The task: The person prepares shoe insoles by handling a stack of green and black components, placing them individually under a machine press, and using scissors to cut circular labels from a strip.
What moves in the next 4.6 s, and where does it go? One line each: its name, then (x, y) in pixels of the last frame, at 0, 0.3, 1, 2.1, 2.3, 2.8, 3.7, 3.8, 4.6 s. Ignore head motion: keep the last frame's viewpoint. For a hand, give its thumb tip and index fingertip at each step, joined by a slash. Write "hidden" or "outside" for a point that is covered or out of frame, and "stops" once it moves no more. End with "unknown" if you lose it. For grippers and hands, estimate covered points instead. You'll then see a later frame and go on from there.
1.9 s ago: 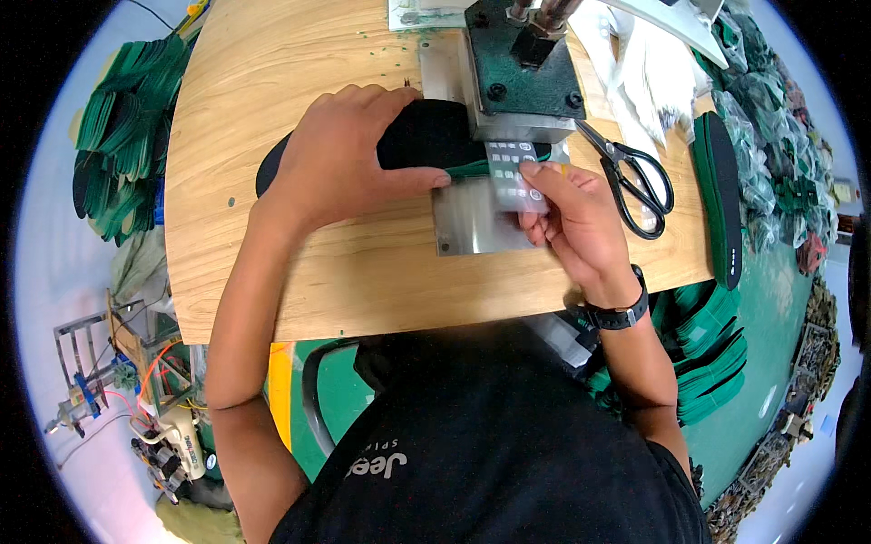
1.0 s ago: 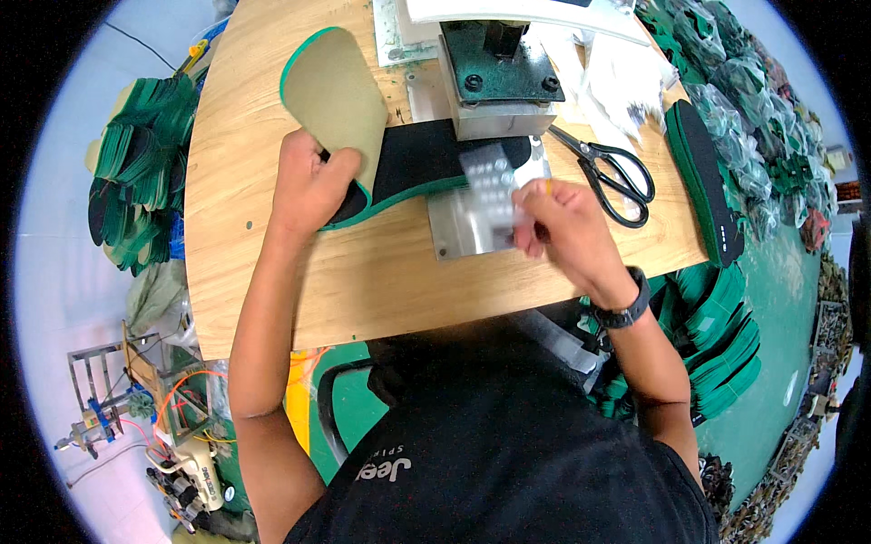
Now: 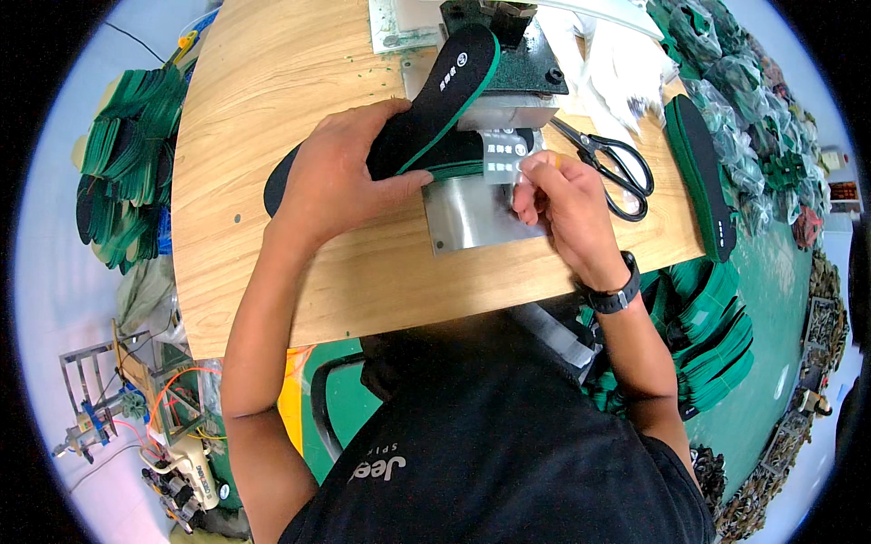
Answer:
stack of black and green insoles: (399, 150) (376, 160) (384, 156) (393, 153) (393, 153) (368, 159) (372, 156) (373, 157) (405, 143)
short clear label strip: (505, 155) (558, 155) (499, 153) (497, 138) (531, 134) (521, 140) (491, 143) stops
left hand: (410, 172)/(399, 106) (349, 130)/(354, 110) (362, 143)/(361, 116) (405, 170)/(398, 99) (385, 150)/(378, 94) (326, 127)/(331, 114) (343, 133)/(345, 130) (344, 133)/(344, 133) (419, 182)/(407, 92)
right hand: (533, 166)/(523, 181) (572, 174)/(562, 189) (516, 157)/(520, 182) (530, 163)/(528, 144) (567, 161)/(563, 139) (545, 172)/(543, 149) (525, 195)/(524, 144) (536, 201)/(536, 146) (532, 189)/(530, 146)

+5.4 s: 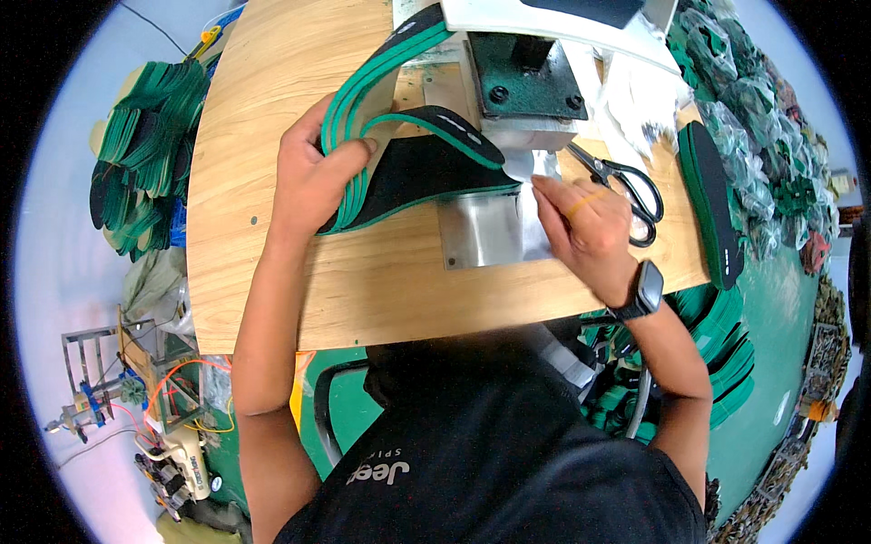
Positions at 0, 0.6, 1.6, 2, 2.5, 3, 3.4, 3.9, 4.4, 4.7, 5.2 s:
stack of black and green insoles: (388, 167) (380, 177) (377, 182) (390, 175) (390, 173) (408, 162) stops
short clear label strip: (531, 166) (502, 164) (498, 160) stops
black scissors: (612, 175) (612, 175) (612, 175) (601, 171) (600, 175) (626, 229) stops
bundle of white strips: (640, 98) (640, 98) (640, 98) (640, 98) (640, 98) (640, 98) (640, 98) (633, 69) (625, 52) (631, 41) (685, 63)
long label strip: hidden hidden hidden hidden hidden (632, 136) (632, 136) (632, 136) (632, 136) (632, 136) (648, 121)
left hand: (366, 144)/(375, 102) (346, 135)/(350, 127) (355, 134)/(358, 130) (373, 135)/(372, 123) (370, 135)/(368, 127) (391, 143)/(387, 110) (399, 139)/(361, 62) (529, 293)/(546, 283) (577, 294)/(590, 281) (569, 288)/(588, 275) (548, 277)/(566, 262)
right hand: (541, 200)/(540, 184) (530, 202)/(515, 173) (652, 237)/(674, 193) (599, 168)/(606, 135) (602, 190)/(598, 167) (634, 149)/(642, 139) (620, 141)/(627, 147) (602, 26)/(637, 31) (606, 9)/(621, 10) (559, 1)/(585, 7) (601, 2)/(614, 13)

